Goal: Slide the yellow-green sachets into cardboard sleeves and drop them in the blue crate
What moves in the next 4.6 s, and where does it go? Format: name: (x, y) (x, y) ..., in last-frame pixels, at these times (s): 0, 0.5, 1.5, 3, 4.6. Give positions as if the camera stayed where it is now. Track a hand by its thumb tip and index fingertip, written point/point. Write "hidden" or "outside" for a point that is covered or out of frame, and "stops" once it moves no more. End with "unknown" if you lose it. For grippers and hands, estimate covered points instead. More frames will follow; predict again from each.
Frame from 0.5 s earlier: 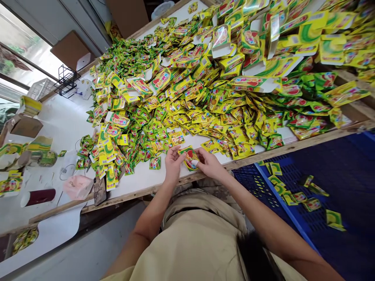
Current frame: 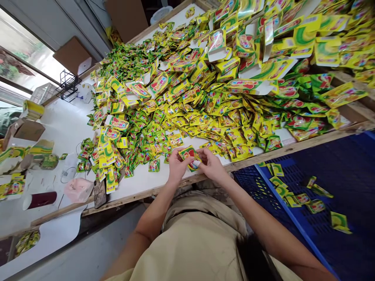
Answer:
yellow-green cardboard sleeve with sachets: (190, 157) (215, 160) (302, 169) stops
yellow-green sachet: hidden (163, 146) (183, 142) (186, 148) (195, 160)
left hand: (196, 156)/(186, 150) (166, 144)/(163, 139) (184, 153)/(184, 151) (190, 152)/(180, 154) (116, 133)/(98, 131)
right hand: (191, 161)/(193, 153) (263, 161)/(259, 152) (185, 148)/(186, 143) (192, 150)/(193, 148) (189, 162)/(194, 159)

